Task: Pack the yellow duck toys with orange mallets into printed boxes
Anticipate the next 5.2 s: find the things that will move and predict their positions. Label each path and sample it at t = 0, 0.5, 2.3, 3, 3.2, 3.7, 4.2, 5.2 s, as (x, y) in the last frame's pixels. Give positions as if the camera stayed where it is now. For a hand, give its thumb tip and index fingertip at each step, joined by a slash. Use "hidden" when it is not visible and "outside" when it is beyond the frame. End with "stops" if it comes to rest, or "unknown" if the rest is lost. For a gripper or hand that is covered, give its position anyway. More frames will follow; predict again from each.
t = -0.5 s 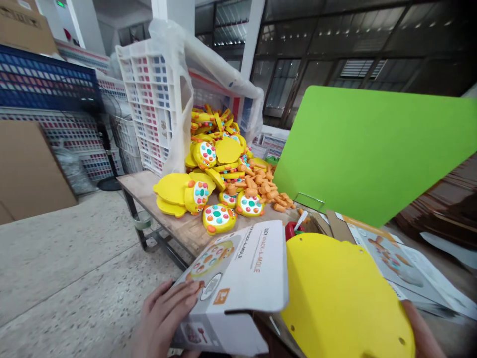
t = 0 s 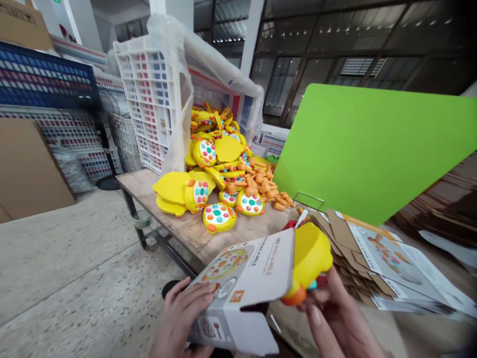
printed duck toy box: (240, 286) (243, 281) (253, 280) (259, 292) (262, 289) (264, 291) (262, 292) (262, 287)
yellow duck toy: hidden hidden (234, 271) (242, 279) (244, 275) hidden hidden hidden
orange toy mallet: hidden hidden (318, 257) (289, 291) (289, 287) hidden hidden hidden
left hand: (202, 318)/(211, 297) (208, 294)/(201, 264) (221, 295)/(219, 259) (218, 295)/(217, 251) (207, 260)/(222, 243) (225, 294)/(228, 270) (227, 280)/(236, 273) (223, 278)/(246, 270)

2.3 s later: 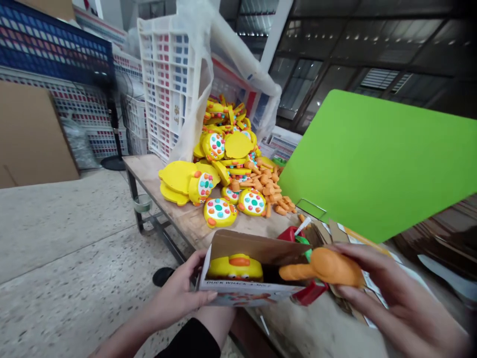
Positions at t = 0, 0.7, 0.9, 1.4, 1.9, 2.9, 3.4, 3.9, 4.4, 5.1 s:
printed duck toy box: (252, 280) (259, 294) (259, 291) (263, 293) (261, 294) (262, 289) (261, 285) (258, 286) (260, 285) (265, 289)
yellow duck toy: (235, 268) (241, 276) (242, 272) hidden hidden hidden hidden hidden hidden hidden
orange toy mallet: (325, 267) (289, 297) (288, 292) hidden hidden hidden hidden hidden hidden hidden
left hand: (218, 291)/(219, 254) (215, 290)/(218, 245) (209, 253)/(224, 239) (224, 290)/(230, 267) (227, 276)/(237, 271) (223, 274)/(249, 270) (221, 290)/(249, 269) (220, 285)/(215, 272) (219, 277)/(235, 272) (262, 293)/(284, 279)
right hand: (332, 285)/(323, 255) (316, 288)/(308, 264) (326, 283)/(312, 265) (305, 315)/(300, 291) (302, 306)/(297, 291) (308, 298)/(297, 285) (302, 301)/(296, 277) (303, 299)/(296, 276) (303, 299)/(297, 276) (303, 298)/(302, 280)

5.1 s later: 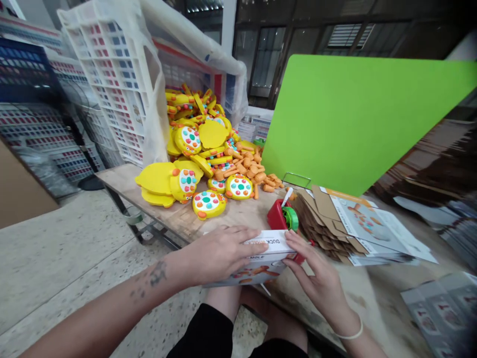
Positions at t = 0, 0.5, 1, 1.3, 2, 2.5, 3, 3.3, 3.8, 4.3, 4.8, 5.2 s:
printed duck toy box: (253, 259) (258, 258) (260, 260) (257, 265) (247, 263) (250, 246) (255, 241) (261, 244) (262, 242) (262, 242) (261, 244) (279, 266)
left hand: (250, 263)/(267, 246) (246, 259)/(267, 251) (241, 261)/(264, 242) (266, 269)/(287, 262) (272, 261)/(293, 255) (238, 244)/(256, 239) (247, 244)/(261, 231) (257, 250)/(270, 235) (256, 249)/(268, 236) (255, 249)/(265, 226) (256, 249)/(266, 235) (255, 244)/(254, 221)
right hand: (289, 257)/(284, 242) (288, 257)/(289, 243) (274, 266)/(282, 229) (255, 272)/(265, 230) (262, 261)/(269, 230) (271, 239)/(267, 228) (309, 232)/(309, 234) (301, 232)/(302, 239) (310, 253)/(309, 257) (273, 244)/(275, 254) (262, 245)/(267, 260) (311, 287)/(322, 266)

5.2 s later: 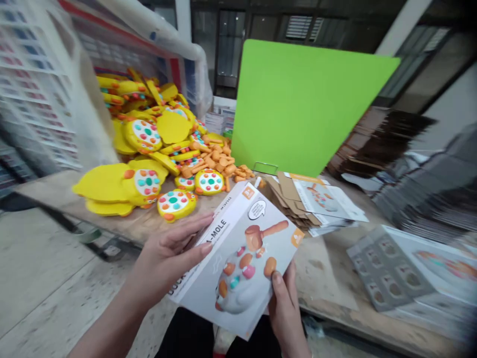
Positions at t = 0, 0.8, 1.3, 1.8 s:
printed duck toy box: (238, 261) outside (467, 263) hidden
left hand: (212, 244)/(213, 220) (269, 331)/(284, 313) (270, 341)/(284, 320) (234, 297)/(243, 287)
right hand: (273, 270)/(285, 248) outside (362, 271)/(371, 255) (310, 223)/(317, 211)

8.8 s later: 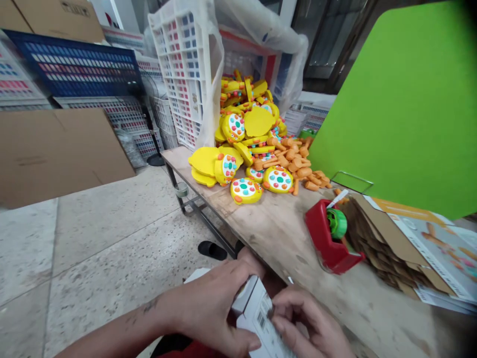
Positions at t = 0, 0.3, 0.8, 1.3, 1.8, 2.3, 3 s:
printed duck toy box: (257, 318) (270, 328) (277, 338) (278, 342) (278, 343) (277, 344) (274, 347)
left hand: (250, 357)/(253, 298) outside/(264, 307) outside/(274, 320) outside/(274, 327) outside/(276, 327) outside/(276, 330) outside/(275, 327)
right hand: (276, 322)/(269, 315) (282, 312)/(276, 308) (291, 307)/(292, 326) (290, 339)/(295, 347) (296, 320)/(291, 330) (288, 336)/(288, 322) (282, 314)/(285, 326)

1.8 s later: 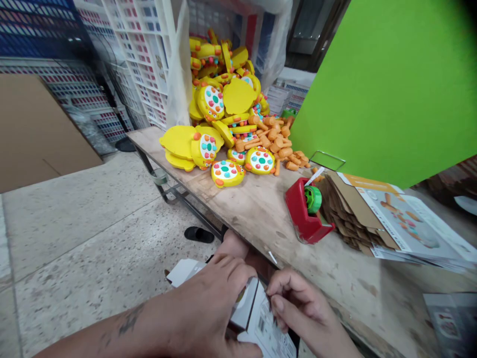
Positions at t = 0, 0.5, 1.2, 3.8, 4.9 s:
printed duck toy box: (255, 316) (254, 316) (251, 321) (214, 271) (226, 279)
left hand: (251, 357)/(253, 303) outside/(253, 305) (240, 356)/(252, 303) (199, 245)/(232, 222) (213, 258)/(244, 235)
right hand: (271, 294)/(268, 301) (265, 308)/(265, 296) (258, 291)/(262, 299) unknown

